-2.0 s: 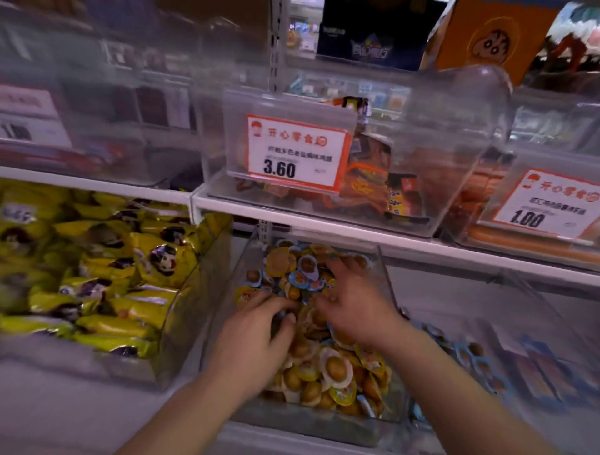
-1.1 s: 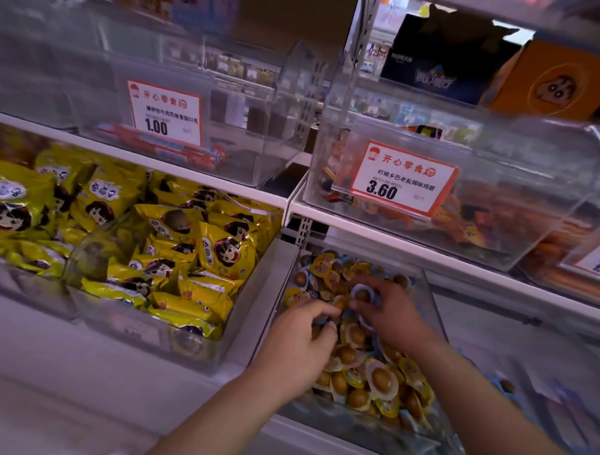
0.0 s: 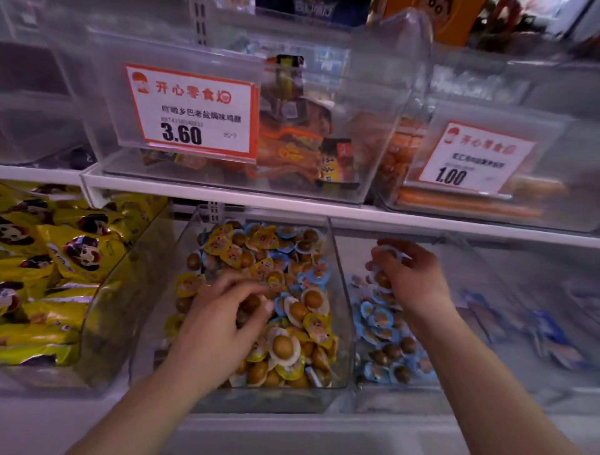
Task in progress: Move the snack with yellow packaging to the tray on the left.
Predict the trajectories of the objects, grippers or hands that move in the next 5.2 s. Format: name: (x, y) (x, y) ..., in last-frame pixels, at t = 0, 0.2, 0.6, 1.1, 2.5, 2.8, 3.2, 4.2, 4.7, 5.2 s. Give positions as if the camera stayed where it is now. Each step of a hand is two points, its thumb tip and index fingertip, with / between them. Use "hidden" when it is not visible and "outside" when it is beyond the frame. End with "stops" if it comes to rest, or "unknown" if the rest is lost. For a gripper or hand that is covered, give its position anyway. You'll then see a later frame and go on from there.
blue-wrapped egg snack: (383, 269) (397, 317) hidden hidden hidden hidden hidden hidden hidden hidden
blue-wrapped egg snack: hidden hidden hidden hidden (291, 270) (290, 272) (286, 262) (270, 268) (336, 290) hidden
blue-wrapped egg snack: hidden hidden hidden hidden hidden hidden (224, 288) (229, 266) (329, 265) hidden
left hand: (272, 303)/(270, 289) (290, 326)/(293, 298) (233, 320)/(232, 316) (326, 324)/(320, 280) (234, 293)/(244, 270) (265, 309)/(263, 278) (218, 278)/(220, 281) (211, 258)/(218, 264) (302, 301)/(286, 250) (289, 314)/(296, 291)
right hand: (374, 249)/(371, 246) (396, 283)/(388, 283) (329, 281)/(321, 264) (338, 282)/(313, 264) (281, 279)/(279, 252) (287, 269)/(277, 256) (278, 259)/(277, 241) (275, 271)/(277, 254) (331, 266)/(327, 260) (412, 273)/(404, 281)

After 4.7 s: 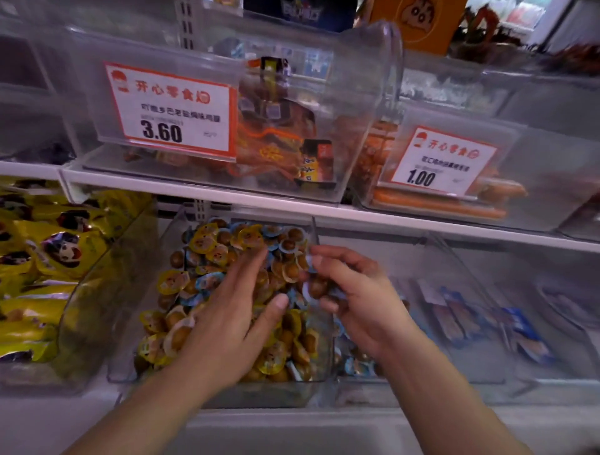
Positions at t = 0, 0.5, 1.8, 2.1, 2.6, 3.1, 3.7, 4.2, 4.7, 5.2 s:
blue-wrapped egg snack: hidden hidden hidden hidden hidden (185, 295) (212, 316) hidden hidden hidden
blue-wrapped egg snack: hidden hidden hidden hidden hidden hidden hidden (258, 271) (250, 276) (251, 287)
left hand: (282, 297)/(269, 247) (271, 311)/(279, 288) (193, 336)/(212, 314) (214, 337)/(207, 309) (206, 336)/(203, 313) (191, 293)/(206, 271) (223, 316)/(229, 283) (213, 290)/(200, 316) (218, 312)/(225, 293) (225, 330)/(233, 304)
right hand: (312, 263)/(309, 257) (393, 272)/(386, 280) (256, 294)/(257, 302) (244, 304)/(246, 295) (207, 320)/(217, 277) (239, 282)/(229, 274) (226, 318)/(212, 282) (236, 305)/(239, 279) (262, 265)/(262, 273) (266, 278)/(260, 287)

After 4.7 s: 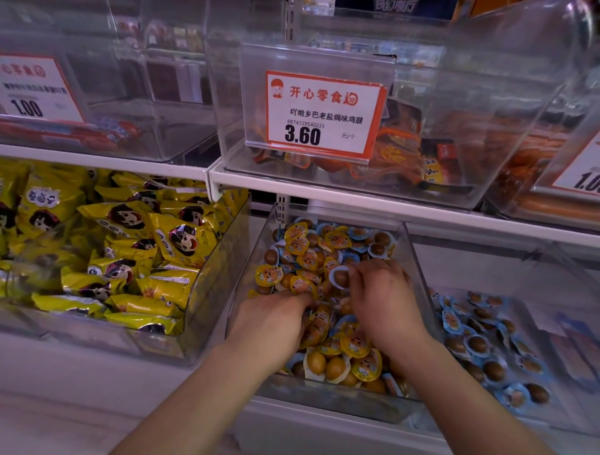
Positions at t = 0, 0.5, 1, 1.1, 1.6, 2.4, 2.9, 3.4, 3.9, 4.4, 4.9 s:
blue-wrapped egg snack: (341, 278) (346, 289) (346, 292) (350, 287) (355, 275) (517, 313) hidden hidden hidden hidden hidden
left hand: (311, 311)/(316, 293) (318, 330)/(324, 305) (302, 298)/(309, 284) (308, 288)/(324, 270) (342, 276)/(343, 260) (387, 307)/(392, 308) (450, 398)/(429, 342) (310, 298)/(324, 296) (330, 334)/(331, 302) (320, 333)/(327, 303) (325, 308)/(318, 306)
right hand: (355, 268)/(352, 276) (364, 283)/(355, 291) (363, 285)/(352, 293) (366, 282)/(358, 296) (345, 276)/(341, 268) (491, 319)/(484, 300) (444, 301)/(426, 288) (414, 306)/(403, 292) (366, 341)/(340, 299) (354, 321)/(349, 321) (325, 299)/(328, 278)

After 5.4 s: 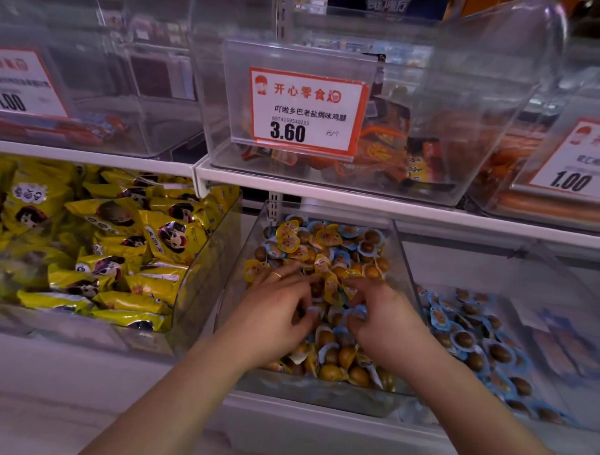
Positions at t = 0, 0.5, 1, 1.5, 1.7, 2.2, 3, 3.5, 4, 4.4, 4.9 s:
blue-wrapped egg snack: hidden hidden (306, 306) (301, 269) (297, 279) (305, 275) (502, 377) hidden hidden hidden hidden
small bunch of wrapped egg snacks: hidden hidden (328, 302) (355, 264) (321, 284) (346, 272) hidden hidden hidden hidden hidden
left hand: (319, 310)/(307, 311) (329, 330)/(315, 321) (311, 296)/(301, 293) (294, 276)/(297, 258) (283, 264)/(313, 262) (300, 251)/(304, 248) (381, 343)/(371, 316) (385, 342)/(377, 309) (360, 323)/(352, 283) (392, 298)/(384, 276) (355, 267)/(350, 241)
right hand: (350, 310)/(337, 273) (337, 313)/(333, 278) (331, 311)/(325, 291) (341, 270)/(343, 269) (303, 290)/(295, 273) (357, 266)/(346, 254) (485, 314)/(477, 325) (400, 278)/(393, 264) (412, 276)/(395, 263) (417, 276)/(397, 265) (418, 275)/(397, 264)

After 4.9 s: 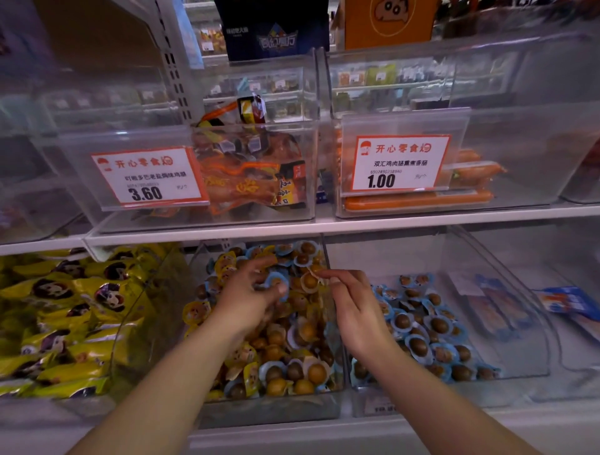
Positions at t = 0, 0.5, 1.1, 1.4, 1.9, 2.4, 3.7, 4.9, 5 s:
blue-wrapped egg snack: (275, 281) (243, 322) (235, 306) (231, 297) (301, 311) (354, 284) hidden hidden hidden
blue-wrapped egg snack: hidden hidden hidden (296, 305) (316, 294) (379, 282) hidden hidden hidden
left hand: (285, 284)/(278, 260) (239, 316)/(246, 300) (271, 356)/(266, 349) (243, 286)/(241, 293) (316, 329)/(283, 257) (247, 313)/(253, 288) (137, 330)/(160, 311) (328, 318)/(304, 270) (321, 301)/(306, 263)
right hand: (336, 278)/(319, 272) (315, 362)/(308, 333) (281, 320)/(273, 299) (291, 285)/(279, 282) (284, 299)/(278, 287) (396, 247)/(391, 257) (202, 311)/(210, 280) (310, 275)/(296, 271) (320, 271)/(305, 273)

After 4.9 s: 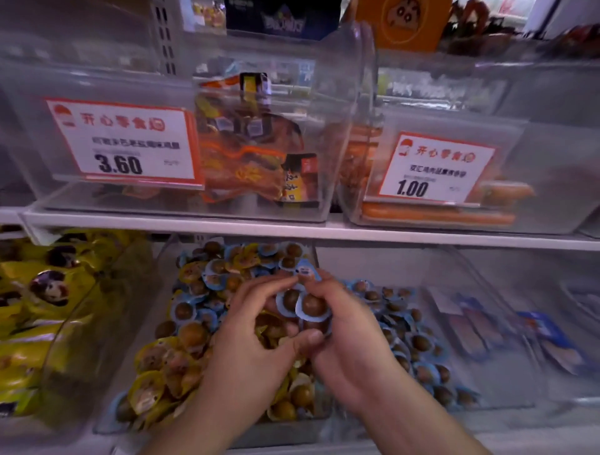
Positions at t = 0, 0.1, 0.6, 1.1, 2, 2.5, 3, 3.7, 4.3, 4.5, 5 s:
handful of blue-wrapped egg snacks: (306, 302) (320, 303) (369, 298) (379, 333) hidden hidden hidden hidden hidden hidden hidden
small bunch of blue-wrapped egg snacks: hidden hidden hidden hidden (177, 312) (186, 312) (180, 321) (253, 303) (243, 331) (235, 334) (277, 296)
blue-wrapped egg snack: hidden hidden hidden hidden hidden hidden hidden hidden (210, 318) (205, 311) (203, 294)
left hand: (321, 335)/(299, 278) (321, 318)/(303, 270) (281, 323)/(291, 303) (292, 366)/(284, 367) (237, 374)/(236, 338) (220, 378)/(209, 341) (214, 376)/(207, 342) (208, 321)/(211, 286) (214, 318)/(223, 301) (201, 303)/(212, 300) (214, 295)/(217, 275)
right hand: (304, 284)/(288, 277) (316, 280)/(298, 280) (360, 275)/(351, 286) (427, 283)/(417, 288) (205, 309)/(194, 286) (196, 324)/(187, 298) (187, 329)/(166, 302) (248, 287)/(240, 285) (215, 347)/(228, 333) (215, 334)/(225, 334) (278, 278)/(260, 285)

